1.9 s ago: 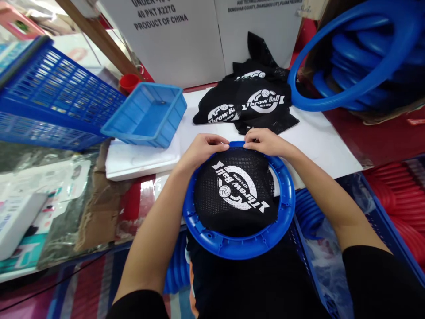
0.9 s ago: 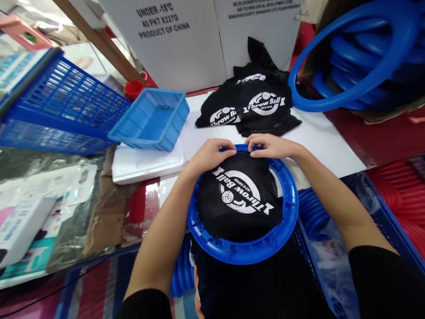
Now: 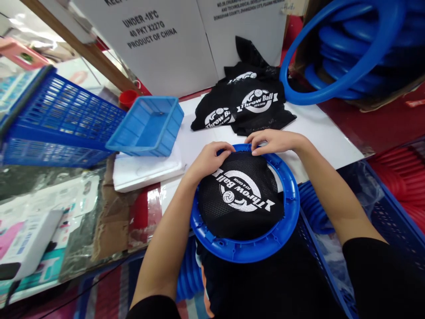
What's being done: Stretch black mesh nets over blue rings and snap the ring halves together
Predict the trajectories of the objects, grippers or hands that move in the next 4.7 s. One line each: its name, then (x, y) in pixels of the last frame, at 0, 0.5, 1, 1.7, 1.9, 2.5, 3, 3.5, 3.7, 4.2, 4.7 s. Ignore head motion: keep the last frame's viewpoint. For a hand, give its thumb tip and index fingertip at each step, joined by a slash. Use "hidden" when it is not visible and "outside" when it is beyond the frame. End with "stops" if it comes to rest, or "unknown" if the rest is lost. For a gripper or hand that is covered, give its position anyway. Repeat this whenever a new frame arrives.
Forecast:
blue ring half with pegs: (244, 203) (245, 189) (257, 179) (257, 179) (257, 179) (253, 196) (253, 203) (251, 203) (252, 201) (254, 200) (258, 199)
black Throw Ball mesh net: (240, 194) (241, 183) (252, 175) (252, 175) (252, 175) (250, 192) (251, 198) (248, 197) (249, 195) (251, 193) (254, 193)
left hand: (231, 151)/(235, 154) (219, 155)/(216, 158) (226, 150)/(225, 150) (225, 150)/(224, 145) (224, 151)/(224, 146) (238, 166)/(234, 159) (232, 166)/(228, 166) (229, 156)/(227, 158) (228, 155)/(228, 157) (229, 153)/(229, 151) (231, 154)/(230, 155)
right hand: (252, 155)/(254, 156) (250, 143)/(251, 143) (254, 156)/(256, 152) (253, 154)/(260, 151) (256, 155)/(263, 150) (254, 167)/(251, 159) (256, 170)/(259, 166) (258, 171)/(260, 164) (260, 164)/(263, 159) (258, 152)/(263, 153) (260, 149)/(265, 149)

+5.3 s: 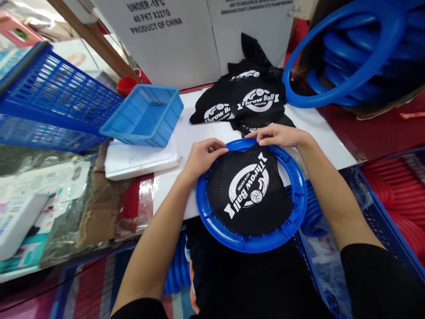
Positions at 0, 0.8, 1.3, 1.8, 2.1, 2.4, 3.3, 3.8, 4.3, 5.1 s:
left hand: (228, 150)/(227, 150) (239, 167)/(238, 159) (237, 159)/(234, 158) (235, 149)/(232, 151) (233, 147)/(232, 151) (233, 146)/(233, 146) (232, 144)/(234, 145) (233, 146)/(235, 148) (231, 153)/(233, 150) (230, 151)/(238, 150)
right hand: (257, 147)/(263, 148) (256, 147)/(258, 148) (249, 156)/(243, 152) (245, 146)/(247, 147) (246, 142)/(247, 144) (245, 142)/(245, 145) (246, 143)/(246, 145) (242, 144)/(241, 146) (237, 143)/(240, 147) (241, 142)/(239, 144)

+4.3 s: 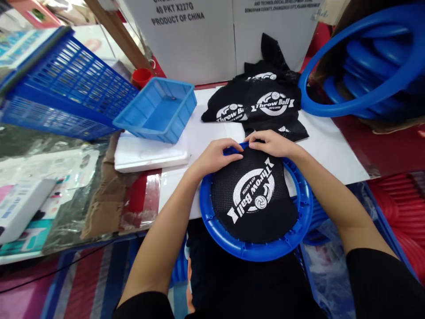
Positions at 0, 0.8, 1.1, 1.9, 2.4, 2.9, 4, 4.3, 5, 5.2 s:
blue ring half with pegs: (256, 201) (254, 202) (253, 201) (249, 202) (247, 203) (247, 204) (261, 208) (259, 211) (250, 202) (250, 201)
black Throw Ball mesh net: (254, 193) (253, 193) (252, 193) (247, 194) (245, 196) (245, 197) (261, 201) (259, 204) (250, 194) (250, 192)
left hand: (242, 155)/(243, 153) (240, 153)/(249, 153) (240, 154)/(241, 154) (242, 157)/(241, 153) (240, 159)/(252, 152) (238, 158)/(250, 152) (225, 170)/(218, 176) (246, 170)/(248, 166) (230, 158)/(228, 159) (229, 153)/(228, 155)
right hand: (249, 146)/(251, 150) (253, 145)/(250, 147) (254, 156)/(251, 154) (257, 155)/(258, 156) (259, 152)/(254, 155) (256, 159)/(255, 160) (261, 159)/(262, 154) (258, 156)/(257, 154) (258, 161)/(263, 156) (257, 153)/(260, 152)

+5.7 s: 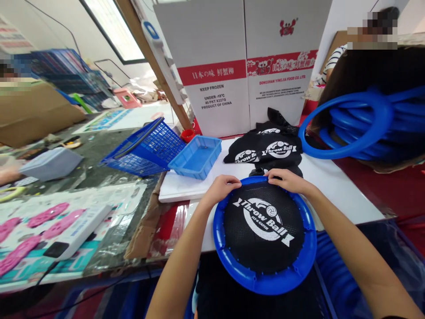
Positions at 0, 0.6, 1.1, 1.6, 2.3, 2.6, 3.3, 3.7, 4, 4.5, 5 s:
blue ring half with pegs: (264, 233) (260, 231) (259, 229) (261, 229) (266, 233) (267, 238) (268, 238) (265, 243) stops
black Throw Ball mesh net: (264, 224) (259, 223) (259, 222) (261, 222) (265, 226) (266, 229) (267, 229) (264, 232) stops
left hand: (240, 184)/(241, 187) (242, 184)/(242, 185) (241, 185)/(241, 185) (241, 185)/(241, 185) (255, 195)/(254, 194) (248, 186)/(250, 188) (249, 185)/(249, 185) (246, 188)/(248, 187) (244, 187)/(247, 189) (250, 187)/(252, 188) (250, 186)/(249, 188)
right hand: (267, 180)/(270, 183) (266, 179)/(269, 183) (264, 178)/(267, 181) (264, 178)/(265, 181) (260, 195)/(258, 192) (260, 187)/(261, 188) (259, 180)/(260, 185) (257, 184)/(259, 188) (258, 184)/(259, 188) (254, 187)/(253, 189) (251, 183)/(253, 188)

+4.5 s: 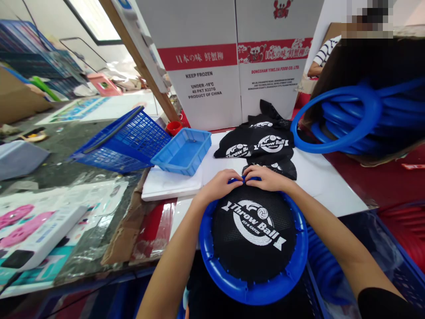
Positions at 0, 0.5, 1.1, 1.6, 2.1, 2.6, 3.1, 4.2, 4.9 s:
blue ring half with pegs: (254, 239) (253, 239) (254, 238) (254, 239) (249, 228) (248, 220) (252, 196) (245, 191) (233, 200)
black Throw Ball mesh net: (253, 229) (253, 229) (254, 228) (254, 229) (249, 221) (250, 213) (253, 192) (246, 186) (231, 191)
smooth blue ring half: (336, 119) (336, 119) (336, 119) (336, 119) (336, 119) (336, 119) (341, 114) (269, 147) (231, 182)
left hand: (241, 183)/(243, 184) (241, 182)/(241, 184) (241, 181)/(239, 184) (244, 191)/(242, 189) (238, 180)/(238, 181) (236, 177)/(236, 174) (233, 179)/(231, 168) (267, 240)/(244, 219) (261, 231)/(251, 207)
right hand: (246, 182)/(245, 185) (243, 179)/(245, 183) (245, 179)/(247, 183) (246, 188)/(247, 189) (249, 184)/(244, 179) (254, 173)/(250, 174) (309, 153)/(310, 145) (270, 170)/(265, 147) (276, 202)/(257, 175)

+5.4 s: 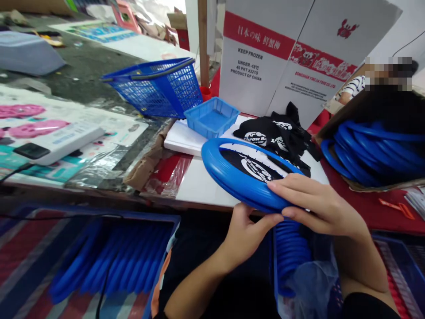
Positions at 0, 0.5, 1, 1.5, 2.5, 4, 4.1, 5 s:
blue ring half with pegs: (252, 180) (248, 183) (250, 186) (253, 182) (247, 201) (249, 224) (249, 229) (285, 251)
black Throw Ball mesh net: (254, 170) (250, 174) (253, 176) (257, 174) (249, 199) (250, 231) (251, 240) hidden
smooth blue ring half: (255, 172) (247, 176) (249, 179) (253, 177) (251, 195) (258, 219) (255, 229) (296, 252)
left hand: (284, 211)/(278, 204) (283, 214)/(280, 200) (285, 219)/(283, 210) (278, 210)/(277, 206) (234, 220)/(227, 211) (224, 235)/(214, 227) unknown
right hand: (285, 212)/(273, 182) (285, 214)/(271, 188) (289, 238)/(274, 196) (272, 221)/(268, 198) (284, 226)/(275, 222) (297, 234)/(288, 227) (303, 238)/(293, 228) (298, 265)/(292, 251)

